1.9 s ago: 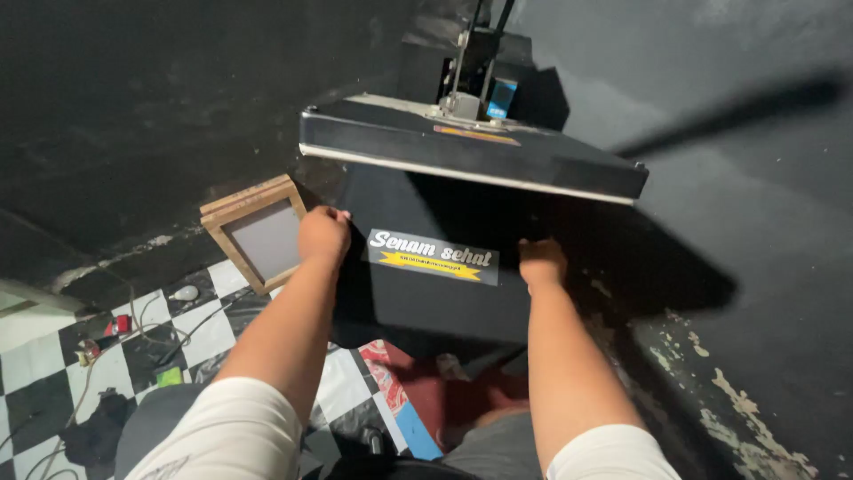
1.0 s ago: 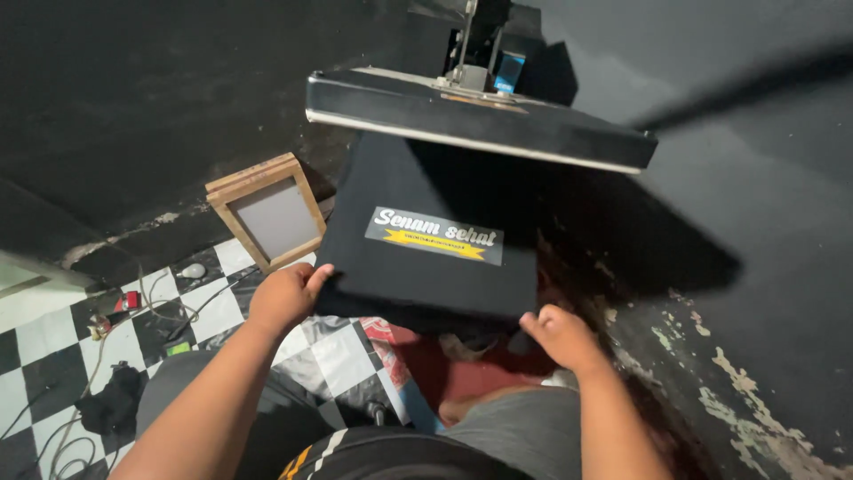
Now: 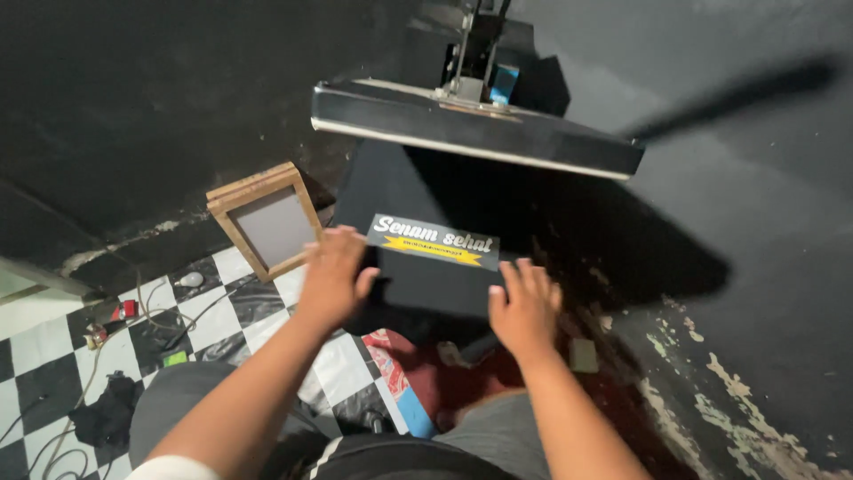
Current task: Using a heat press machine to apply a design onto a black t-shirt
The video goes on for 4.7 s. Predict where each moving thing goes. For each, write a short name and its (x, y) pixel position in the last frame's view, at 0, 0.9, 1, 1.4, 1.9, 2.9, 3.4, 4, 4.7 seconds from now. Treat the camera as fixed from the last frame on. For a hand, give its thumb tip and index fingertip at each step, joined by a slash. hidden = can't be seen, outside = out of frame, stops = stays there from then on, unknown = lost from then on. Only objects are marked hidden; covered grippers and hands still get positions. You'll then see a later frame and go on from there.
"Senam sehat" transfer sheet: (433, 243) (445, 268) (444, 247) (440, 237) (442, 222) stops
left hand: (375, 270)/(361, 235) (391, 278)/(391, 265) (388, 251)/(383, 247) (417, 268)/(406, 240) (417, 264)/(401, 228) stops
right hand: (495, 291)/(503, 262) (517, 268)/(518, 257) (508, 256)/(509, 246) (475, 270)/(483, 255) (479, 274)/(482, 247) (478, 270)/(485, 248) stops

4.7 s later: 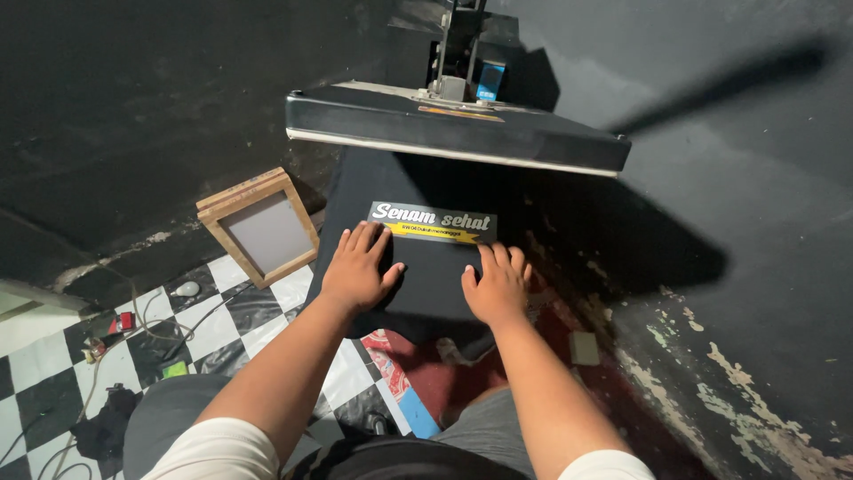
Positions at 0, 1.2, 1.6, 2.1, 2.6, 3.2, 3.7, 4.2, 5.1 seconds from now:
black t-shirt: (425, 245) (425, 245) (422, 242) (421, 241) (417, 325) stops
heat press lid with lever handle: (456, 127) (456, 127) (456, 127) (456, 127) (456, 127) (457, 135) (447, 168) (430, 206) (430, 211)
left hand: (403, 267)/(385, 231) (418, 288)/(418, 252) (362, 264)/(341, 228) (361, 244)/(333, 213) (310, 216)/(302, 215) (309, 98)/(285, 128) (307, 159)/(287, 187) (317, 232)/(293, 261) (323, 263)/(312, 283)
right hand: (468, 269)/(480, 248) (433, 290)/(432, 258) (498, 275)/(511, 248) (503, 256)/(516, 235) (574, 235)/(578, 241) (624, 133)/(624, 162) (593, 193)/(604, 219) (547, 258)/(561, 283) (533, 285)/(546, 303)

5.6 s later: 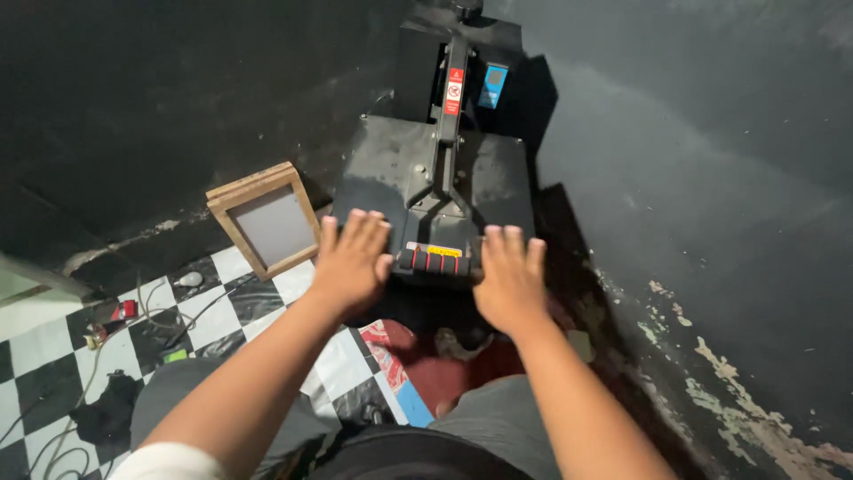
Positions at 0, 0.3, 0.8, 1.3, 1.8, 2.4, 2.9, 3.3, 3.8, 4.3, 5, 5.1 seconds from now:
left hand: (384, 258)/(382, 222) (388, 242)/(389, 211) (402, 260)/(397, 226) (352, 255)/(342, 220) (392, 224)/(380, 196) (397, 232)/(383, 189) (396, 232)/(386, 197) (394, 234)/(385, 202) (393, 231)/(376, 183) (394, 232)/(382, 199) stops
right hand: (485, 272)/(482, 241) (480, 259)/(470, 223) (447, 255)/(465, 236) (493, 277)/(505, 247) (408, 271)/(423, 259) (412, 268)/(424, 269) (412, 269)/(419, 267) stops

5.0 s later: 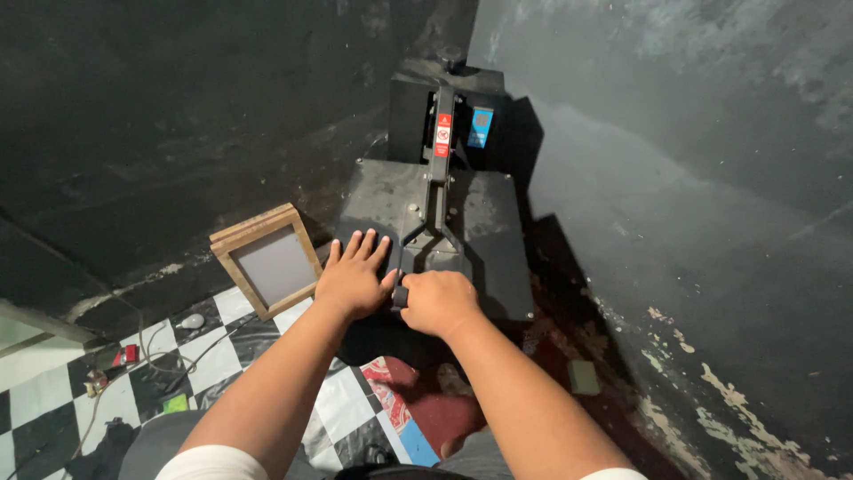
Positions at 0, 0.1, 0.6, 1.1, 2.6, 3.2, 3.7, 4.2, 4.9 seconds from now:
left hand: (397, 274)/(385, 242) (397, 273)/(385, 242) (397, 272)/(377, 223) (394, 272)/(379, 237) (396, 273)/(383, 242) (396, 272)/(388, 239) (395, 268)/(387, 243) (440, 309)/(434, 267) (453, 317)/(439, 295)
right hand: (410, 308)/(419, 303) (411, 308)/(419, 303) (411, 306)/(421, 304) (412, 306)/(419, 303) (408, 308)/(419, 301) (410, 305)/(419, 299) (466, 260)/(467, 237) (468, 278)/(475, 249) (468, 279)/(475, 249)

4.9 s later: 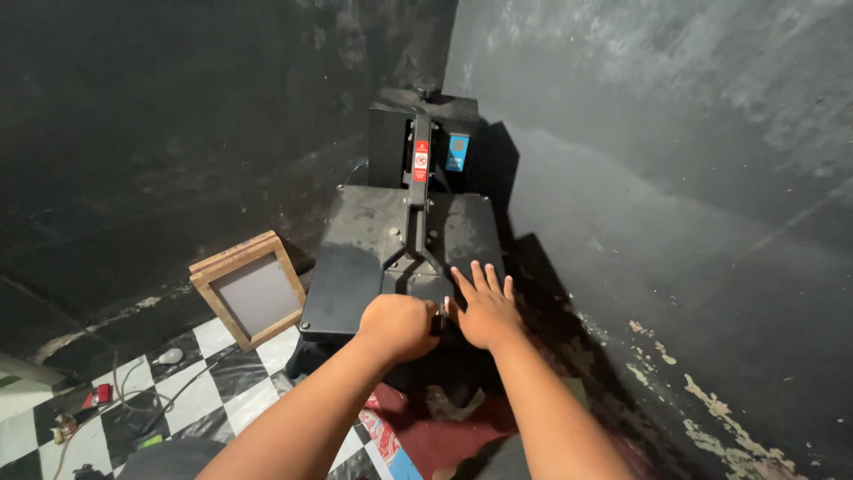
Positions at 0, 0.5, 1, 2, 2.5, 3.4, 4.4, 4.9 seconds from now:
left hand: (436, 339)/(422, 317) (437, 336)/(421, 314) (438, 336)/(423, 315) (394, 348)/(356, 287) (385, 335)/(381, 308) (336, 279)/(311, 260) (370, 304)/(360, 272) (367, 298)/(358, 266)
right hand: (450, 300)/(456, 269) (450, 296)/(464, 254) (449, 297)/(461, 262) (454, 299)/(454, 282) (447, 343)/(448, 302) (484, 291)/(502, 271) (400, 335)/(411, 323) (437, 281)/(432, 259)

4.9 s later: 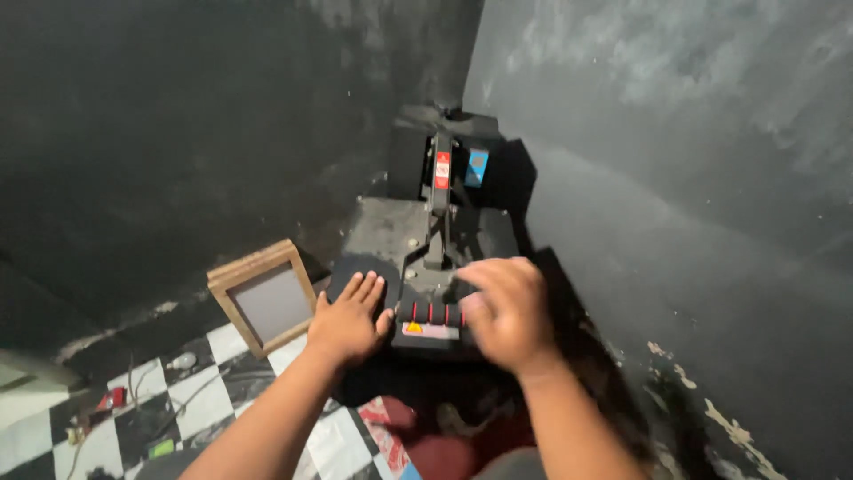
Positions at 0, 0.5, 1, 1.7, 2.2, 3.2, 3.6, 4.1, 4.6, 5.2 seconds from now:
heat press lid with lever handle: (429, 271) (431, 272) (434, 274) (442, 259) (452, 212) (462, 221) stops
left hand: (388, 316)/(380, 284) (361, 320)/(369, 299) (333, 331)/(353, 317) (325, 286)/(342, 279) (332, 188)/(348, 196) (409, 348)/(404, 319) (416, 345)/(404, 312) (413, 349)/(402, 318) stops
right hand: (461, 302)/(457, 279) (527, 343)/(522, 323) (534, 343)/(526, 324) (561, 305)/(544, 291) (580, 207)/(552, 208) (485, 347)/(483, 322) (477, 348)/(479, 322) (479, 351)/(482, 325) stops

